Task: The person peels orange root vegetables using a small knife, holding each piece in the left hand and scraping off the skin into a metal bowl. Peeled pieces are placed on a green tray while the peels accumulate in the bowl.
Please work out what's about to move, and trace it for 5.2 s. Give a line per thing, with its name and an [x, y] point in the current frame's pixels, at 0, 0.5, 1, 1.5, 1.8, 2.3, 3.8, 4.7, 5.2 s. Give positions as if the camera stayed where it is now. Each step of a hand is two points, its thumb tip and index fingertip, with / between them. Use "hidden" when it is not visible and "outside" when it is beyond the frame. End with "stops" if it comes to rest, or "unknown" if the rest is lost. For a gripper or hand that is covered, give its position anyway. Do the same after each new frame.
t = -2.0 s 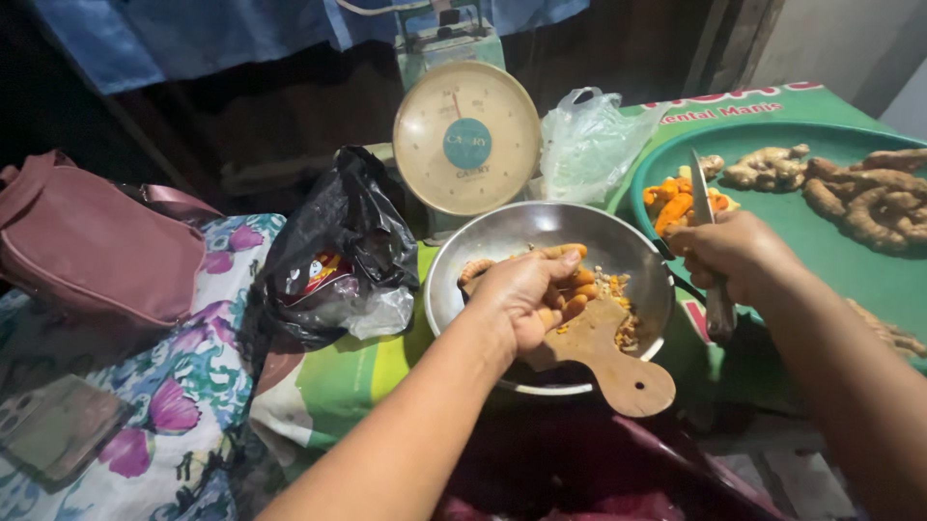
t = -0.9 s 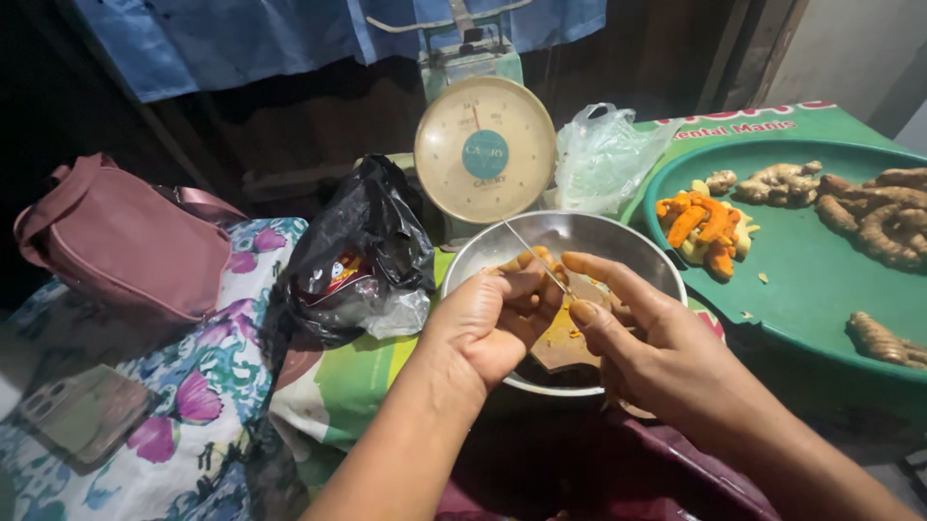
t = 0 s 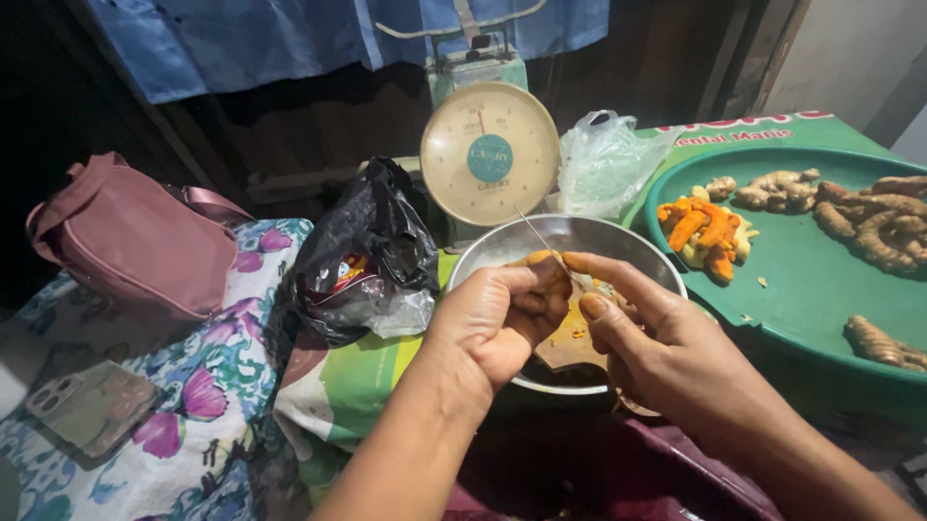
small kitchen knife: [559, 260] [555, 260] [590, 285] [573, 278] [564, 275] [569, 269] [562, 275] [614, 308] [556, 282]
small turmeric root piece: [543, 262] [541, 265] [557, 275] [541, 263] [541, 264] [546, 268] [541, 265] stops
left hand: [546, 269]/[554, 257] [540, 273]/[548, 260] [558, 281]/[569, 276] [543, 270]/[547, 260] [546, 285]/[550, 260] [554, 282]/[560, 267] [539, 279]/[545, 260] [548, 278]/[546, 267] [541, 282]/[543, 272]
right hand: [588, 311]/[568, 277] [584, 315]/[563, 275] [597, 293]/[574, 285] [598, 303]/[569, 281] [586, 316]/[565, 285] [586, 299]/[573, 284] [586, 313]/[564, 276] [610, 286]/[585, 269] [576, 324]/[553, 286]

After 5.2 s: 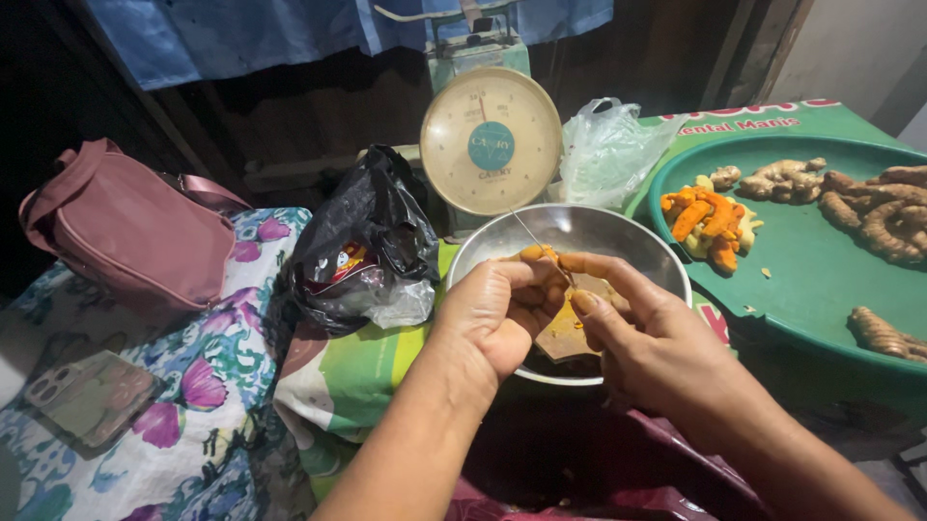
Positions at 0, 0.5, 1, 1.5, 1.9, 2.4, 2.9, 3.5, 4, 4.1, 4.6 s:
small kitchen knife: [559, 268] [556, 257] [575, 263] [569, 263] [563, 270] [565, 262] [566, 264] [628, 290] [568, 263] [568, 264] [567, 256]
small turmeric root piece: [539, 256] [541, 258] [554, 263] [545, 256] [547, 258] [548, 254] [553, 262] [558, 265] [551, 255] stops
left hand: [543, 267]/[545, 257] [542, 266]/[546, 257] [560, 272]/[564, 264] [546, 263]/[546, 254] [539, 268]/[535, 255] [545, 264]/[551, 257] [558, 275]/[560, 264] [557, 269]/[559, 257] [551, 266]/[545, 253] [545, 272]/[531, 253] [548, 263]/[552, 257]
right hand: [579, 310]/[555, 272] [573, 297]/[557, 271] [594, 292]/[574, 279] [596, 297]/[580, 271] [578, 306]/[561, 269] [582, 300]/[565, 265] [583, 298]/[573, 284] [631, 275]/[602, 275] [579, 296]/[577, 267] [580, 295]/[577, 267] [589, 291]/[576, 271]

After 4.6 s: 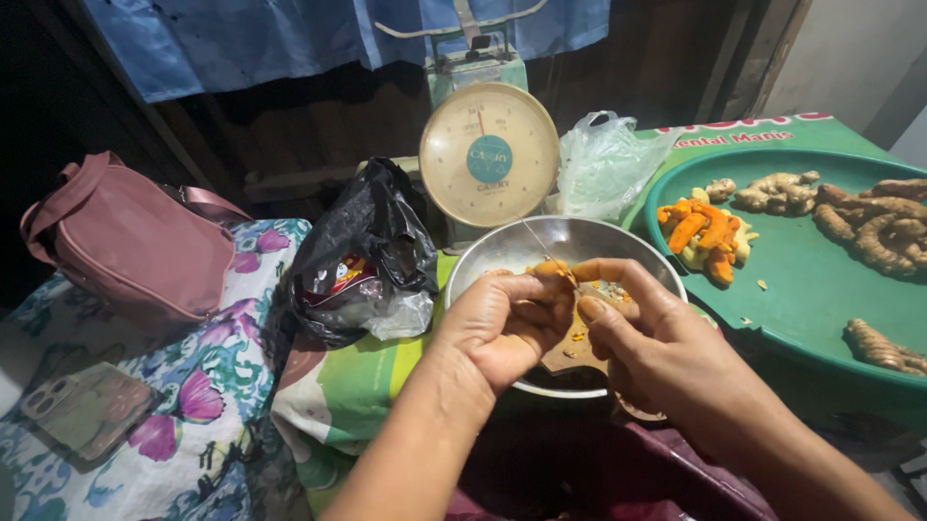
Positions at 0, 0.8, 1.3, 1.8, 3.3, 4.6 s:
small kitchen knife: [563, 272] [569, 278] [600, 295] [620, 264] [740, 256] [568, 272]
small turmeric root piece: [550, 271] [541, 270] [551, 275] [552, 286] [588, 282] [551, 276]
left hand: [545, 279]/[549, 273] [550, 287]/[545, 267] [562, 285]/[543, 261] [549, 282]/[556, 281] [596, 282]/[597, 274] [564, 292]/[563, 274]
right hand: [585, 308]/[573, 287] [593, 313]/[575, 283] [607, 290]/[578, 288] [599, 289]/[594, 300] [721, 227]/[711, 236] [585, 302]/[569, 290]

